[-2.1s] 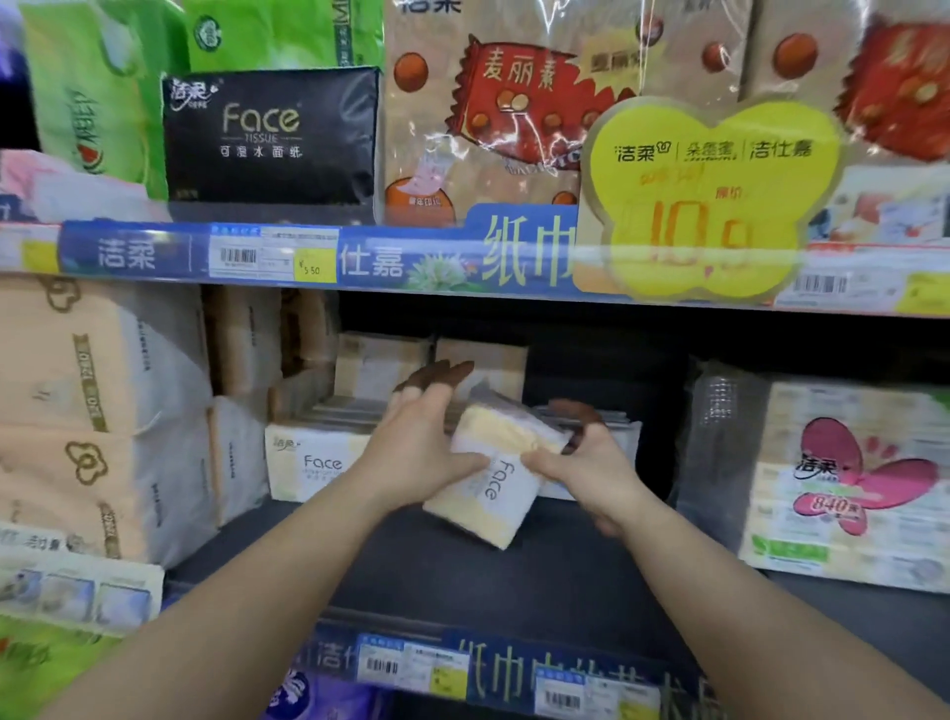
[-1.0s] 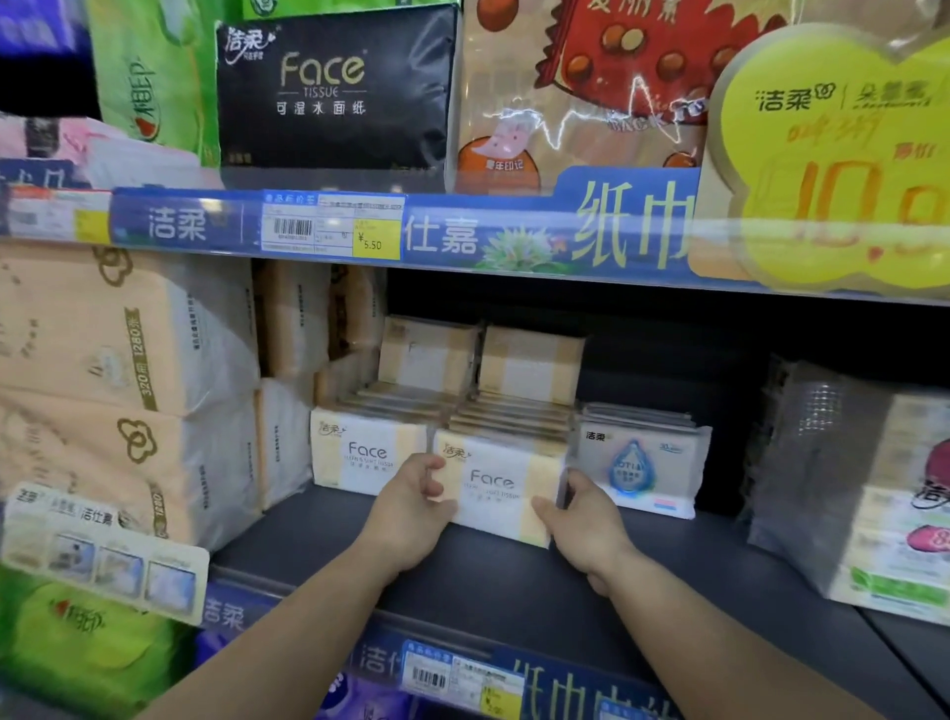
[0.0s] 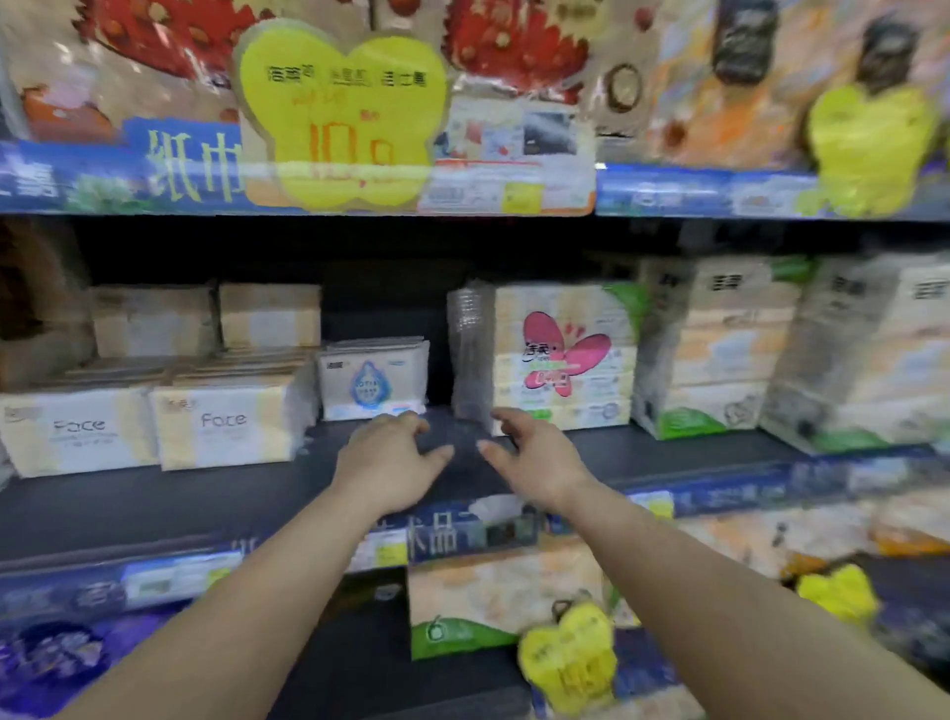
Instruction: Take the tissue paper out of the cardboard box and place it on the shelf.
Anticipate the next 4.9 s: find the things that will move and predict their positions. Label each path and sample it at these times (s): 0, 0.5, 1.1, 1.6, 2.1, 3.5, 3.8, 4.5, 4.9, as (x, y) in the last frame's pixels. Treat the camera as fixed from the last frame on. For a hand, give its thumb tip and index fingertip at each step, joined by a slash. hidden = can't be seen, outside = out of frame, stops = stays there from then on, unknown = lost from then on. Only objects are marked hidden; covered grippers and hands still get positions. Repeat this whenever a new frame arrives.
white tissue packs with blue droplet: hidden hidden hidden hidden outside outside outside outside (534, 587)
left hand: (453, 443)/(426, 420) outside outside outside outside outside outside outside (492, 641)/(447, 618)
right hand: (479, 443)/(492, 409) outside outside outside outside outside outside outside (570, 554)/(538, 531)

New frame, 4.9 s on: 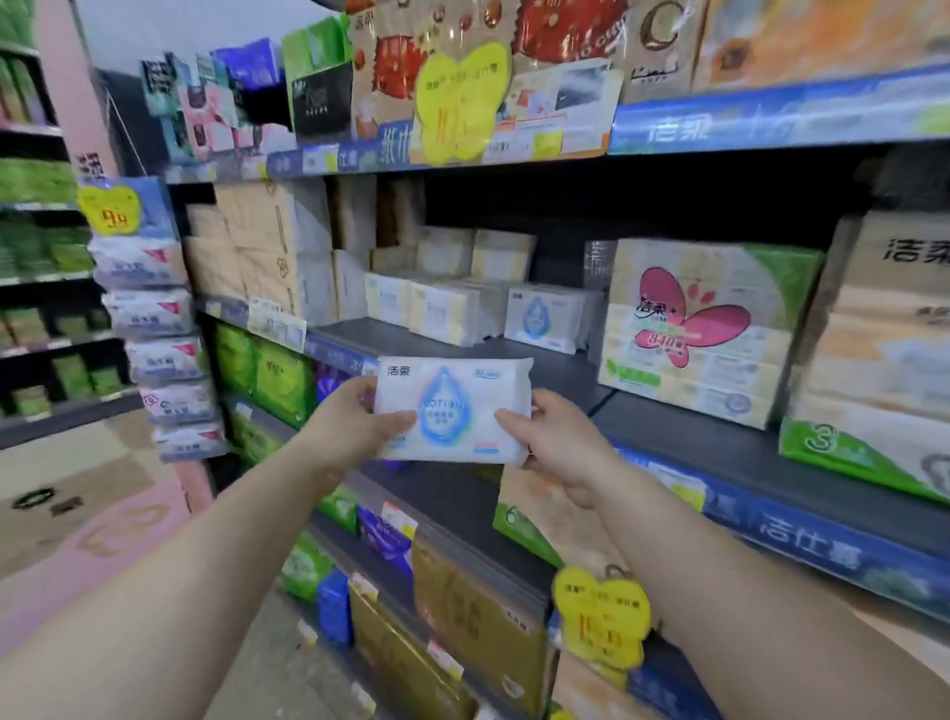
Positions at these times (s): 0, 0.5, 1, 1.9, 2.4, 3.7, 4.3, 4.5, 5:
white tissue packs with blue droplet: (451, 408) (507, 318) (519, 329) (533, 320) (537, 308) stops
left hand: (414, 417)/(402, 395) (478, 322)/(470, 303) (483, 329)/(477, 318) (504, 335)/(507, 310) (548, 349)/(550, 334) unknown
right hand: (493, 412)/(496, 398) (530, 334)/(542, 311) (544, 350)/(548, 334) (533, 335)/(554, 305) (556, 355)/(576, 334) unknown

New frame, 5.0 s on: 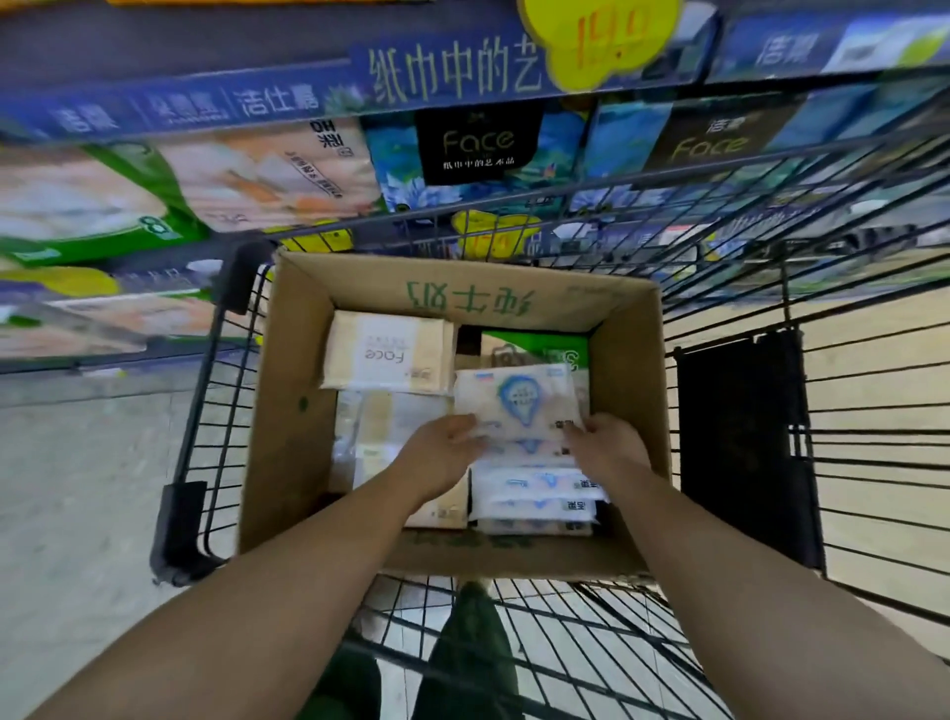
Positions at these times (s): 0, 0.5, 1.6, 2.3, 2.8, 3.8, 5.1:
white tissue packs with blue droplet: (518, 405) (474, 445) hidden hidden hidden hidden hidden
left hand: (486, 432)/(473, 416) (426, 473)/(417, 457) unknown
right hand: (567, 420)/(571, 430) (522, 431)/(535, 451) unknown

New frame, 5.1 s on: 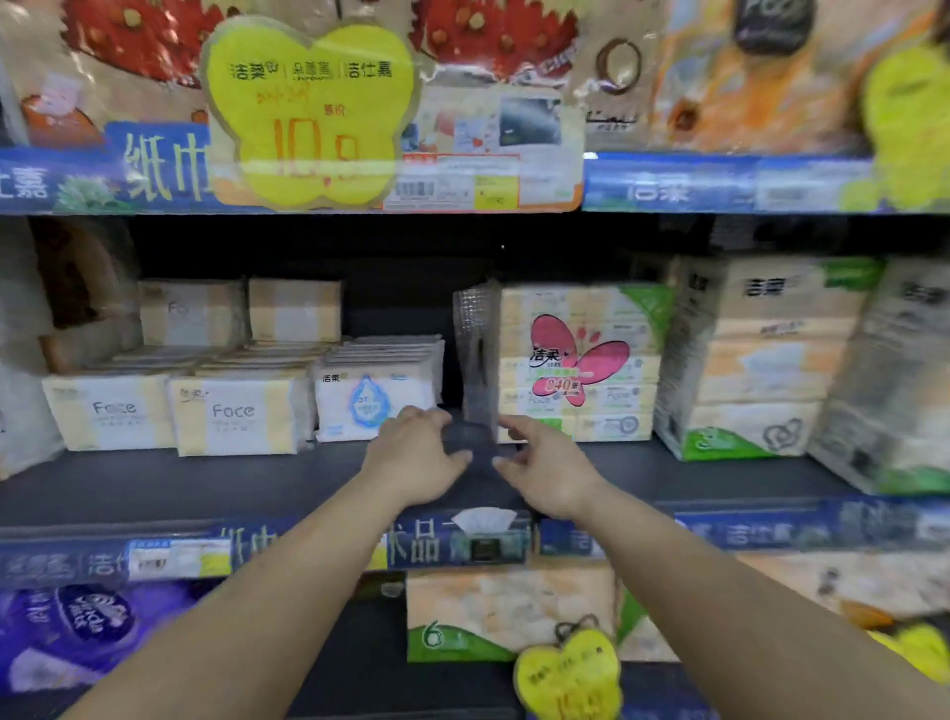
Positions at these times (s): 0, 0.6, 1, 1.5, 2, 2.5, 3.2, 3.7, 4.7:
left hand: (472, 451)/(450, 417) outside outside outside outside outside outside outside outside
right hand: (495, 459)/(499, 416) outside outside outside outside outside outside outside (669, 709)/(623, 675)

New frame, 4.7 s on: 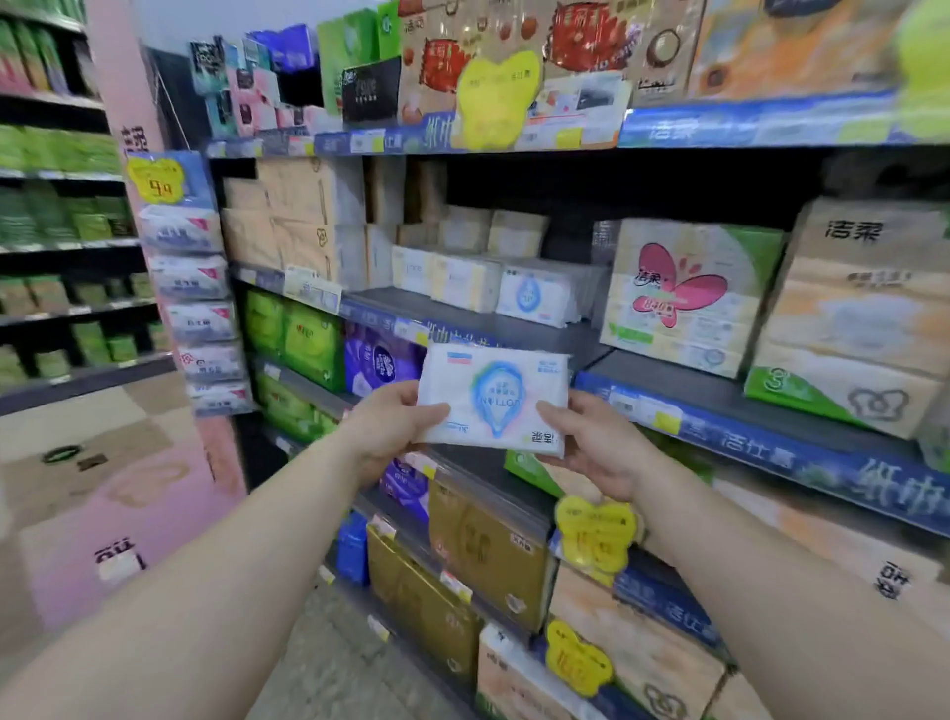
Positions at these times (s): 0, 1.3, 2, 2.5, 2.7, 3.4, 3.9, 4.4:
white tissue packs with blue droplet: (493, 396) (503, 277) (498, 294) (511, 286) (509, 285) (506, 282) hidden hidden
left hand: (446, 412)/(451, 402) (488, 276)/(486, 236) (492, 295)/(495, 291) (493, 304)/(501, 289) (495, 306)/(503, 287) (520, 310)/(526, 294) outside unknown
right hand: (536, 407)/(531, 396) (528, 305)/(535, 294) (517, 323)/(530, 309) (546, 305)/(559, 295) (548, 304)/(551, 299) (554, 314)/(577, 304) outside unknown

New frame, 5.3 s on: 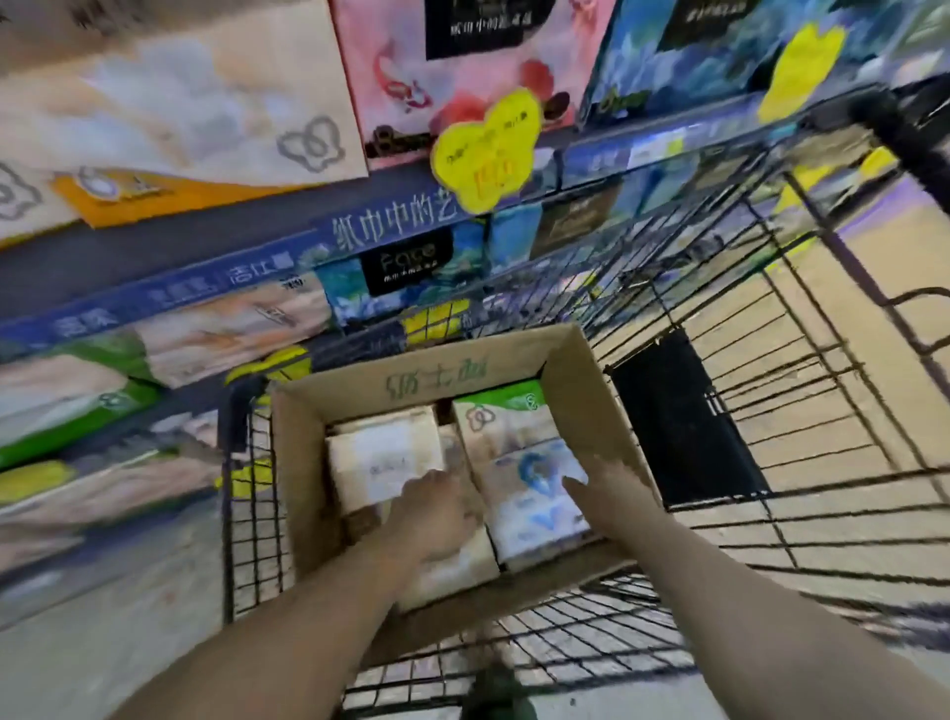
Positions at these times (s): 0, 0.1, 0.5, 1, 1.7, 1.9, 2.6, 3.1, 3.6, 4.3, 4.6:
white tissue packs with blue droplet: (534, 491) (534, 491) (537, 492) (542, 503) (546, 502) (547, 470) (159, 468) hidden hidden hidden hidden
left hand: (484, 511)/(460, 478) (495, 518)/(481, 499) (507, 559)/(501, 495) (518, 521)/(507, 517) (515, 527)/(505, 525) (518, 505)/(500, 490) (113, 517)/(121, 502) unknown
right hand: (565, 475)/(579, 446) (569, 472)/(576, 443) (572, 501)/(569, 477) (573, 510)/(582, 485) (570, 500)/(568, 501) (573, 478)/(564, 471) (222, 437)/(223, 413) unknown

